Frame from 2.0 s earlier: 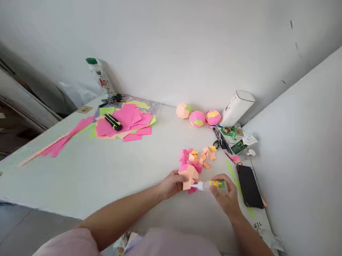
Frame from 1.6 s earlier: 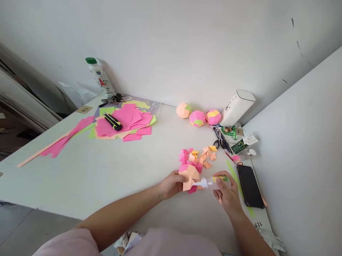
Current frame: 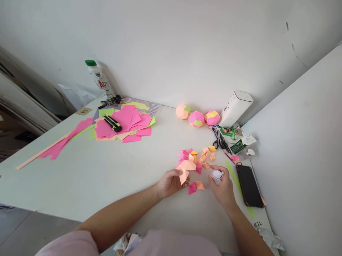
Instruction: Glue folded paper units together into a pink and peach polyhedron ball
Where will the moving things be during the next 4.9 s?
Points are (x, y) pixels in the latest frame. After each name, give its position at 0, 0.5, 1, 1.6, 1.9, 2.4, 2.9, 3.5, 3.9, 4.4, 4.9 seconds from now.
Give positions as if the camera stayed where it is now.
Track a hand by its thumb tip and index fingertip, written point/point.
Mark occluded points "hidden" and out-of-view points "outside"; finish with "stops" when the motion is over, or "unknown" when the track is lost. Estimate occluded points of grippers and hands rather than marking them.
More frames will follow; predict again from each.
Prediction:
unfinished pink and peach paper ball: (186, 169) (187, 171) (187, 169) (186, 168) (186, 167) (186, 168) (187, 169) (190, 174) stops
left hand: (184, 173)/(185, 174) (184, 176)/(191, 174) (185, 174)/(184, 181) (185, 171)/(186, 175) (184, 171)/(186, 175) (184, 172)/(186, 173) (185, 172)/(191, 173) (188, 179)/(193, 182) stops
right hand: (210, 176)/(214, 169) (214, 182)/(219, 179) (194, 189)/(191, 192) (192, 193)/(190, 189) (195, 187)/(191, 190) (202, 183)/(196, 183) (196, 188)/(194, 187) (199, 181)/(199, 192) (200, 182)/(199, 192) (198, 182)/(198, 190) (198, 183)/(199, 188)

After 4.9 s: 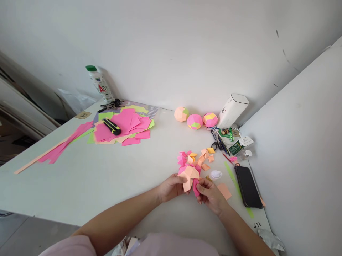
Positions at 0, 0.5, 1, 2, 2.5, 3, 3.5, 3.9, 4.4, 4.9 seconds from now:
folded pink paper unit: (196, 188) (195, 188) (195, 188) (195, 189) (194, 188) (190, 190) (189, 192) (188, 190) (189, 189) (187, 184)
left hand: (188, 180)/(192, 183) (189, 182)/(194, 183) (191, 182)/(196, 183) (193, 186)/(197, 184) (193, 185)/(197, 187) (190, 186)/(196, 184) (189, 187)/(194, 184) (189, 185)/(193, 184) (190, 184)/(194, 183) (188, 179)/(191, 180)
right hand: (197, 184)/(198, 189) (196, 184)/(198, 190) (195, 185)/(197, 191) (194, 185)/(197, 192) (194, 184)/(196, 191) (200, 185)/(198, 185) (198, 189)/(190, 184) (200, 188)/(191, 182) (217, 183)/(216, 184) (211, 180)/(214, 169)

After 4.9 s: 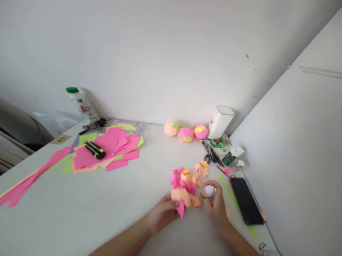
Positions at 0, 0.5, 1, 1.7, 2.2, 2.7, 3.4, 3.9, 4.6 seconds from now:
unfinished pink and peach paper ball: (180, 198) (182, 197) (183, 198) (182, 206) (182, 206) (182, 203) stops
small translucent glue bottle: (208, 191) (207, 190) (211, 184) (215, 209) (206, 218) (206, 218) (208, 220) (206, 225) (206, 228)
folded pink paper unit: (181, 209) (183, 209) (183, 210) (182, 221) (182, 224) (181, 220) stops
left hand: (181, 203)/(185, 203) (183, 203)/(187, 202) (183, 204)/(188, 202) (183, 215)/(189, 211) (183, 218)/(188, 212) (184, 214)/(188, 209) stops
right hand: (207, 198)/(208, 184) (204, 193)/(204, 185) (208, 188)/(210, 178) (219, 218)/(218, 198) (209, 224)/(208, 205) (212, 222)/(211, 209) (210, 225)/(213, 211) (208, 235)/(208, 216) (208, 243)/(207, 218)

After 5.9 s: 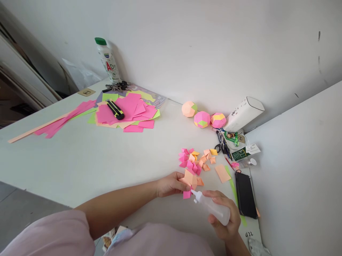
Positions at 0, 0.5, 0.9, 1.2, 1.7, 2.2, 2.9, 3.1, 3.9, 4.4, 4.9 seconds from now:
small translucent glue bottle: (214, 208) (215, 208) (215, 204) (214, 207) (213, 207) (215, 208) (215, 210) (225, 205) (218, 205) stops
right hand: (212, 218)/(214, 201) (214, 220)/(215, 202) (215, 214)/(216, 199) (212, 219)/(213, 202) (212, 218)/(213, 201) (213, 218)/(215, 201) (216, 222)/(216, 203) (234, 215)/(227, 198) (221, 213)/(219, 198) stops

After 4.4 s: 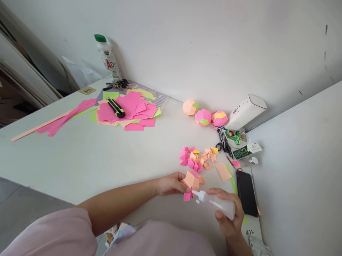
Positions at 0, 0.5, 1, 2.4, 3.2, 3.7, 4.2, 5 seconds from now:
unfinished pink and peach paper ball: (192, 181) (192, 182) (192, 182) (191, 182) (190, 177) (191, 176) stops
small translucent glue bottle: (219, 204) (219, 204) (218, 198) (217, 199) (224, 184) (221, 177) stops
folded pink paper unit: (187, 196) (187, 196) (187, 197) (187, 196) (186, 188) (191, 187) stops
left hand: (190, 192)/(195, 189) (190, 192)/(195, 190) (191, 192)/(196, 190) (190, 191)/(193, 190) (184, 185)/(194, 183) (191, 185)/(195, 182) (193, 185)/(194, 185) (192, 184)/(193, 186)
right hand: (220, 212)/(220, 198) (220, 212)/(219, 198) (222, 203)/(220, 191) (221, 204)/(217, 193) (233, 186)/(225, 180) (226, 178)/(221, 172) (215, 174)/(221, 170) (209, 184)/(206, 185)

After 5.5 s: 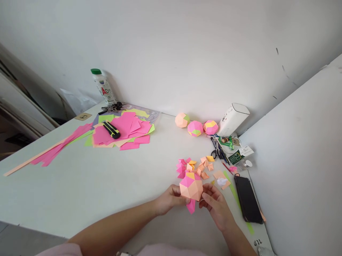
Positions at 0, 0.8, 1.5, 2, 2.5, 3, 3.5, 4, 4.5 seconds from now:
unfinished pink and peach paper ball: (191, 188) (191, 188) (188, 182) (196, 189) (195, 204) (191, 206) (189, 203) stops
folded pink paper unit: (191, 206) (194, 205) (194, 198) (204, 200) (206, 206) stops
left hand: (191, 201)/(192, 206) (191, 201)/(196, 200) (191, 193)/(195, 195) (187, 189)/(195, 179) (191, 201)/(198, 185) (190, 202)/(193, 197) stops
right hand: (203, 193)/(202, 188) (205, 195)/(205, 189) (199, 196)/(196, 200) (204, 197)/(207, 203) (200, 205)/(205, 208) stops

